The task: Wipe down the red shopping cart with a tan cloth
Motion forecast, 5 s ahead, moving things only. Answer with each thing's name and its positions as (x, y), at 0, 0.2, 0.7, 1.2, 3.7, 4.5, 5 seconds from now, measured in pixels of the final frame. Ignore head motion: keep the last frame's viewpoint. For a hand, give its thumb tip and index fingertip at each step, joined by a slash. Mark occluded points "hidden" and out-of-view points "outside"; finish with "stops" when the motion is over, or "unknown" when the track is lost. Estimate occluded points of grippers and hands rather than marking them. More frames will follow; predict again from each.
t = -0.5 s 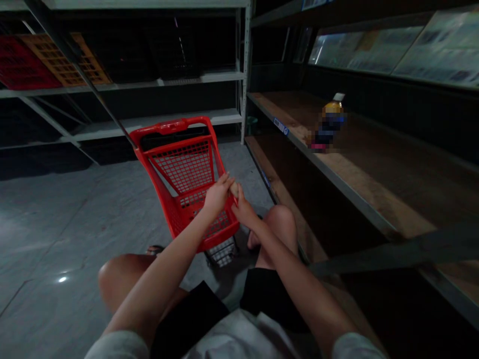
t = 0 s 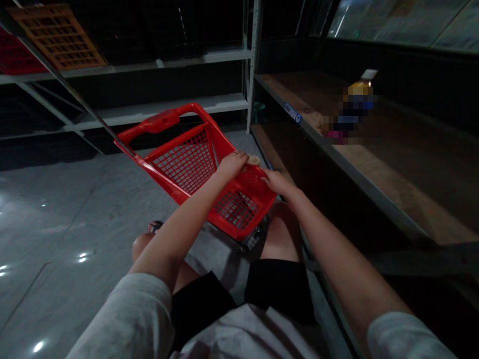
red shopping cart: (210, 179) (207, 179) (210, 184) (206, 189) (196, 196) (202, 192) (194, 193)
tan cloth: (252, 160) (257, 163) (221, 154) (217, 159) hidden (223, 176) (215, 158)
left hand: (243, 163)/(247, 160) (250, 171)/(252, 168) (214, 158)/(217, 154) (208, 160)/(211, 153) (226, 164)/(235, 158) (204, 157)/(201, 140) (183, 156)/(193, 146)
right hand: (261, 179)/(255, 170) (265, 171)/(262, 169) (258, 165)/(255, 161) (254, 169)/(251, 165) (245, 195)/(246, 199) (226, 181)/(221, 179) (212, 172)/(207, 168)

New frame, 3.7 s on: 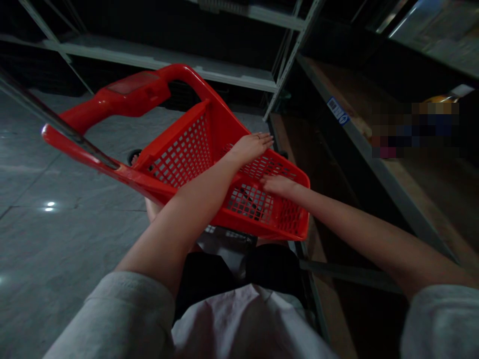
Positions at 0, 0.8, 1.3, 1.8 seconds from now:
tan cloth: hidden (249, 160) (247, 137) hidden
left hand: (263, 148)/(273, 143) (239, 132)/(240, 110) (219, 124)/(231, 115) (210, 117)/(216, 105)
right hand: (267, 187)/(266, 191) (252, 166)/(245, 162) (239, 152)/(233, 146) unknown

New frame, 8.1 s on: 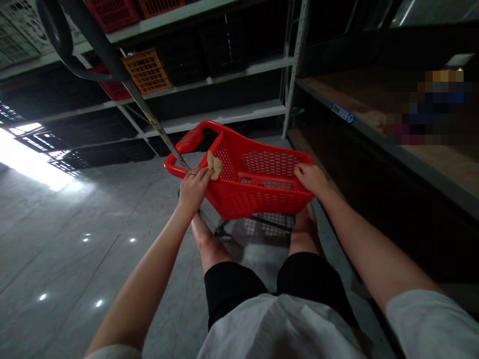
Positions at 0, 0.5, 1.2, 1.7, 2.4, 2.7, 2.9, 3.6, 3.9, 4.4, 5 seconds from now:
red shopping cart: (245, 175) (243, 165) (230, 153) (230, 154) (235, 153) (238, 148) (239, 145) (239, 137) (236, 138) stops
tan cloth: (214, 166) (257, 168) (256, 157) (286, 152) (296, 148) (250, 156) (262, 151) (232, 156) (233, 158) (237, 189) (223, 157)
left hand: (209, 178)/(215, 171) (246, 175)/(254, 169) (252, 167)/(259, 161) (212, 156)/(213, 157) (225, 154)/(224, 156) (234, 152)/(234, 151) (233, 154)/(237, 148) (216, 144)/(217, 142) (213, 143)/(214, 142) (212, 145)/(214, 143) (212, 147)/(214, 145)
right hand: (296, 169)/(293, 173) (275, 174)/(275, 173) (257, 163)/(256, 152) (286, 157)/(284, 151) (297, 154)/(298, 147) (252, 164)/(250, 159) (268, 157)/(268, 152) (233, 166)/(229, 162) (234, 164)/(231, 160) (239, 190)/(236, 187) (227, 160)/(224, 155)

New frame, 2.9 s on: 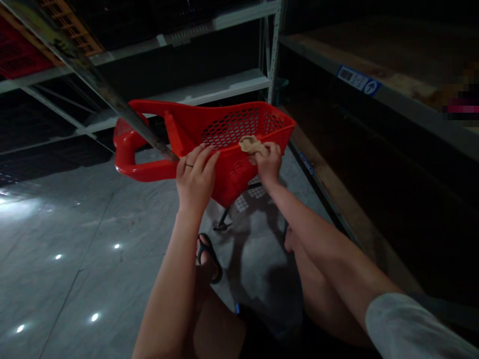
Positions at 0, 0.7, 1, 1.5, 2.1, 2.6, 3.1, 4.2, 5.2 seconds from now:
red shopping cart: (217, 148) (216, 134) (210, 135) (210, 144) (206, 142) (207, 146) (205, 137) (191, 155) (202, 142)
tan cloth: (252, 147) (210, 161) (212, 163) (224, 200) (194, 169) (252, 136) (190, 146) (167, 83) (207, 173)
left hand: (210, 164)/(216, 153) (176, 151)/(178, 147) (171, 150)/(173, 146) (169, 155)/(173, 149) (169, 159)/(174, 154) (170, 159)/(177, 154) (174, 161)/(180, 156) (176, 171)/(181, 156) (172, 173)/(187, 173)
right hand: (261, 154)/(259, 148) (213, 175)/(207, 170) (214, 172)/(209, 167) (226, 201)/(222, 198) (203, 173)/(195, 166) (253, 139)/(251, 131) (181, 139)/(179, 121) (139, 90)/(148, 67) (204, 183)/(202, 152)

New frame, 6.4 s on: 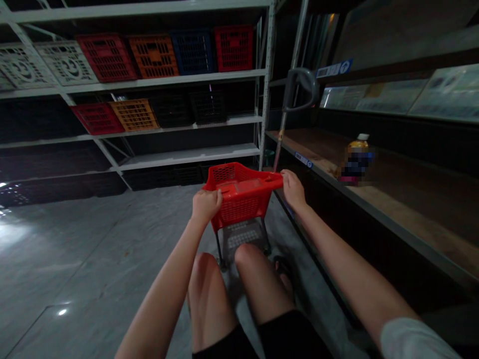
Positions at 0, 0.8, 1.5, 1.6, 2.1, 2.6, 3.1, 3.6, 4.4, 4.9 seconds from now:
red shopping cart: (241, 196) (243, 192) (245, 197) (246, 194) (248, 191) (245, 196) (248, 184) (249, 190) (232, 198) (222, 196)
tan cloth: (263, 180) (277, 171) (255, 185) (271, 177) (294, 175) (260, 190) (277, 174) (286, 179) (270, 184) (251, 184)
left hand: (218, 192)/(214, 200) (226, 193)/(223, 201) (239, 198)/(235, 207) (240, 200)/(236, 210) (240, 197)/(239, 207) (242, 196)/(240, 206) (259, 183)/(263, 191) (264, 195)/(262, 205) (238, 181)/(239, 183) (235, 191)/(232, 198)
right hand: (286, 175)/(279, 173) (282, 167)/(276, 173) (258, 194)/(249, 189) (276, 187)/(267, 183) (296, 185)/(293, 174) (274, 196)/(263, 187) (289, 178)/(282, 171) (299, 182)/(287, 175) (277, 182)/(270, 180) (244, 189)/(240, 186)

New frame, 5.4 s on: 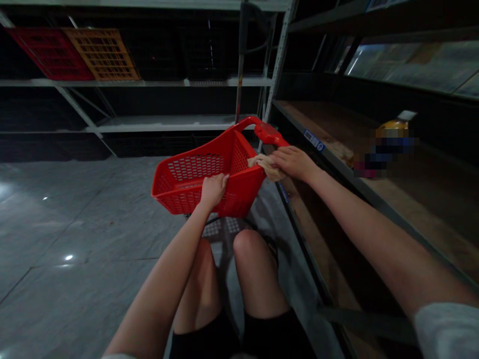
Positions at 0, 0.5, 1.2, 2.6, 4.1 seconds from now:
red shopping cart: (213, 177) (215, 175) (224, 171) (225, 162) (230, 164)
tan cloth: (266, 166) (248, 165) (239, 169) (245, 167) (208, 184)
left hand: (228, 176)/(225, 182) (229, 176)/(226, 181) (193, 186)/(190, 191) (204, 195)/(208, 180) (195, 204)/(198, 197)
right hand: (270, 165)/(267, 162) (251, 183)/(245, 174) (243, 176)/(239, 173) (253, 165)/(248, 160) (218, 186)/(214, 184)

